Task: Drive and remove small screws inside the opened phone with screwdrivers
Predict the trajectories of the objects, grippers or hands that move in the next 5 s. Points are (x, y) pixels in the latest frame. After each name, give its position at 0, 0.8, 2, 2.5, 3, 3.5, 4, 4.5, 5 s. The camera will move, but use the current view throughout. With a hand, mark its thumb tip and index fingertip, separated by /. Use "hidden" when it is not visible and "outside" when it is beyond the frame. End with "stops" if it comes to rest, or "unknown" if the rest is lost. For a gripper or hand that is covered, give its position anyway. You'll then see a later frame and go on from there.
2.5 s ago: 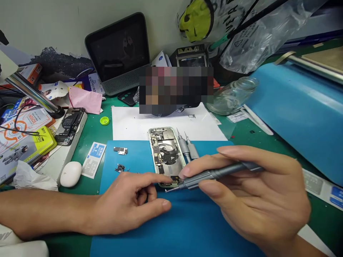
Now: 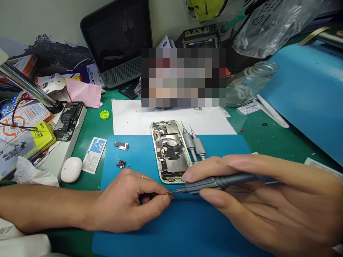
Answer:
dark gray precision screwdriver: (222, 182) (219, 175) (240, 166) (239, 163) (222, 164) (223, 163) (214, 170) (212, 172) (208, 167)
left hand: (169, 199)/(173, 212) (169, 197)/(173, 212) (170, 202)/(180, 201) (180, 225)/(187, 214) (178, 224)/(188, 218) (179, 224)/(187, 217) (178, 221)/(187, 217) stops
right hand: (190, 181)/(196, 173) (202, 186)/(223, 142) (217, 171)/(279, 125) (207, 164)/(256, 132) (200, 166)/(235, 139) (200, 166)/(232, 138) (194, 172)/(217, 149) (190, 175)/(202, 152) (189, 168)/(200, 145)

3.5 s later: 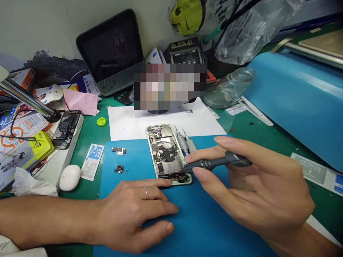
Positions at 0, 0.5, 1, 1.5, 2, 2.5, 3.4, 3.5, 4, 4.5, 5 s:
dark gray precision screwdriver: (212, 163) (204, 171) (202, 173) (199, 168) (196, 167) (192, 176) (188, 174) (188, 172) (188, 173) (204, 170) (227, 160)
left hand: (177, 226)/(185, 219) (176, 224)/(185, 220) (176, 225)/(185, 220) (176, 225)/(183, 221) (176, 225)/(185, 220) (175, 225)/(183, 218) (176, 223)/(187, 217) (176, 223)/(186, 218) (175, 223)/(184, 218) (176, 225)/(185, 218) (166, 198)/(172, 192)
right hand: (193, 167)/(215, 140) (188, 174)/(202, 151) (184, 177)/(190, 155) (184, 171)/(188, 149) (184, 170)/(181, 152) (194, 176)/(176, 169) (186, 174)/(172, 169) (188, 174)/(174, 167) (187, 174)/(170, 169) (192, 169)/(185, 168) (213, 158)/(238, 126)

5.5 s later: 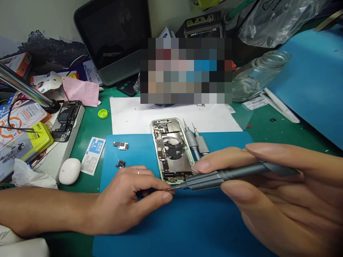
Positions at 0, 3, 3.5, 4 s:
dark gray precision screwdriver: (233, 174) hidden (214, 170) (207, 169)
left hand: (173, 194)/(177, 198) (174, 201)/(185, 193) (177, 226)/(175, 178) (177, 227)/(176, 178)

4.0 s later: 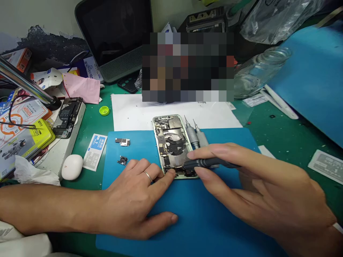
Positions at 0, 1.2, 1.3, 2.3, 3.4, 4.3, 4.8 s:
dark gray precision screwdriver: (209, 163) (201, 169) (201, 169) (202, 167) (198, 169) (198, 170) (219, 158)
left hand: (178, 220)/(177, 173) (177, 220)/(177, 173) (178, 219)/(177, 173) (178, 217)/(177, 173) (172, 216)/(179, 172) stops
right hand: (197, 163)/(193, 158) (195, 169)/(186, 169) (194, 169)/(186, 168) (197, 167)/(189, 168) (206, 167)/(190, 160) (196, 171)/(185, 164) (203, 160)/(210, 146)

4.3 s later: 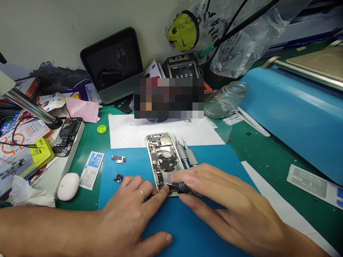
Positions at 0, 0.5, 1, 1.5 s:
dark gray precision screwdriver: (186, 188) (202, 177) (225, 180) (182, 186)
left hand: (170, 239)/(172, 189) (169, 238)/(172, 189) (179, 251)/(186, 210) outside/(192, 256)
right hand: (186, 190)/(174, 183) (192, 179)/(190, 168) (197, 178)/(205, 165) (180, 189)/(176, 186)

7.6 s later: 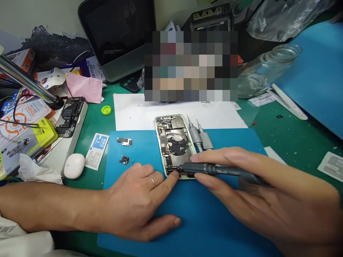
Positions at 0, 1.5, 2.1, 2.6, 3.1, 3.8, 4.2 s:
dark gray precision screwdriver: (219, 170) (186, 169) (186, 172) (180, 173) (175, 168) (172, 167) (180, 167)
left hand: (186, 222)/(181, 178) (185, 225)/(177, 182) (185, 224)/(177, 182) (182, 224)/(174, 186) (180, 218)/(178, 188) (181, 218)/(182, 181) (183, 222)/(179, 179)
right hand: (195, 163)/(194, 162) (184, 169)/(165, 156) (183, 171)/(165, 158) (182, 174)/(168, 156) (180, 169)/(165, 162) (180, 169)/(161, 162) (184, 169)/(167, 150)

